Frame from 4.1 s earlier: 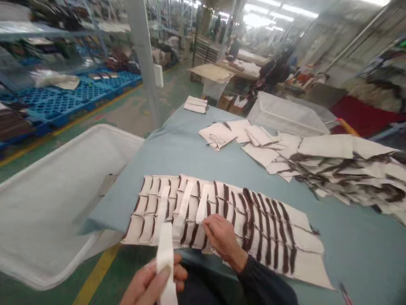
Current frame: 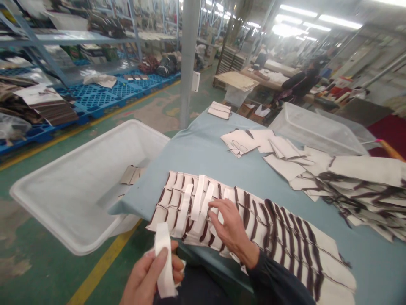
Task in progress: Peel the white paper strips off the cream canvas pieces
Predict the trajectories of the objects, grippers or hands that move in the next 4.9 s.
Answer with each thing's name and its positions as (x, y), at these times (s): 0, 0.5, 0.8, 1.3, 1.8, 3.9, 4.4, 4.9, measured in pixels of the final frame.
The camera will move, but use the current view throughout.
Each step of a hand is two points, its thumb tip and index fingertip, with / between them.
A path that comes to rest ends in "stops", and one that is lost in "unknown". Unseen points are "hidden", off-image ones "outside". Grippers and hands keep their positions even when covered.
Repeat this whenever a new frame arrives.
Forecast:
bundle of white strips: hidden (197, 251) (216, 257) (213, 250) (217, 261) hidden hidden (232, 267)
white paper strip: hidden hidden hidden hidden hidden (261, 178) (248, 196) (241, 212)
right hand: (211, 214)/(207, 208) (231, 291)/(233, 266) (238, 283)/(243, 259) (233, 270)/(231, 256) (231, 269)/(225, 281) (278, 163)/(281, 169) (254, 202)/(256, 205) (242, 238)/(240, 233)

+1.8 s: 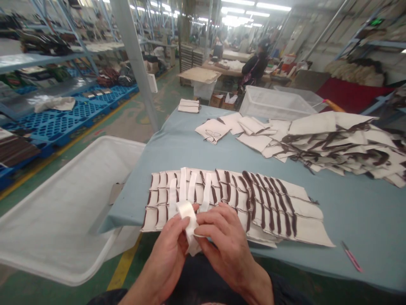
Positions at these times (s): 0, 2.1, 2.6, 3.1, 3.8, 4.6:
bundle of white strips: (189, 225) hidden hidden (209, 230) (226, 225) (231, 237)
white paper strip: hidden (231, 156) (225, 174) (221, 189) stops
right hand: (201, 227)/(196, 236) (237, 139)/(242, 143) (228, 177)/(231, 180) (224, 210)/(222, 206) (251, 242)/(247, 227) (248, 229)/(245, 239)

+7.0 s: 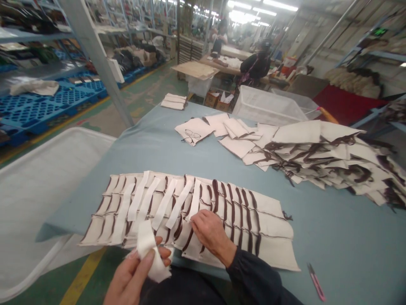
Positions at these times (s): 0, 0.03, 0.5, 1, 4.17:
bundle of white strips: (151, 250) (151, 250) (152, 254) (146, 261) (147, 257)
white paper strip: (194, 201) (194, 201) (191, 211) stops
right hand: (192, 220)/(191, 224) (191, 222)/(190, 225) (195, 247)/(191, 233) (165, 283)/(159, 264) (206, 234)/(202, 226)

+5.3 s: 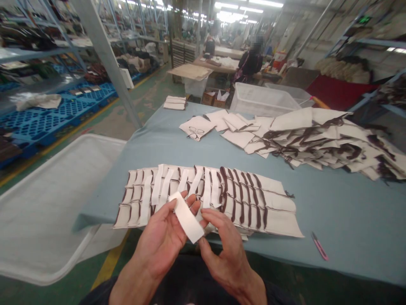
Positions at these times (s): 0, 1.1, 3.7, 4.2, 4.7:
bundle of white strips: (187, 218) (204, 231) hidden (208, 222) (192, 209)
white paper strip: hidden (211, 216) (232, 180) (230, 190) (230, 190)
left hand: (177, 203)/(185, 193) (207, 223)/(215, 223) unknown
right hand: (205, 233)/(202, 218) (216, 217)/(218, 224) (241, 175)/(236, 185) (243, 194)/(240, 196) (214, 223)/(212, 208)

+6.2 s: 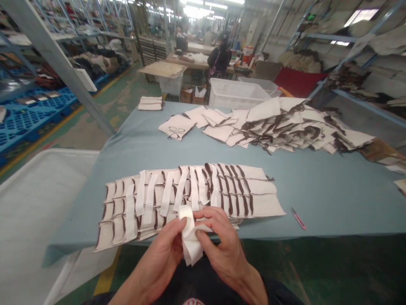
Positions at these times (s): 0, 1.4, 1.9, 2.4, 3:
bundle of white strips: (189, 233) hidden hidden (216, 223) (214, 223)
white paper strip: hidden (229, 150) (225, 168) (224, 182) (224, 182)
right hand: (201, 228)/(196, 233) (240, 129)/(240, 133) (238, 168)/(237, 172) (240, 195)/(237, 192) (234, 237)/(229, 222)

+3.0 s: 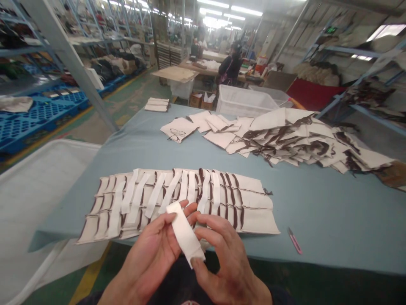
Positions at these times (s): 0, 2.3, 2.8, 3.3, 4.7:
bundle of white strips: (185, 234) hidden hidden (198, 234) (181, 234)
white paper strip: hidden (233, 156) (231, 180) (228, 190) (228, 190)
right hand: (201, 253)/(194, 236) (240, 145)/(243, 145) (236, 189)/(235, 192) (238, 214)/(235, 206) (197, 248)/(187, 252)

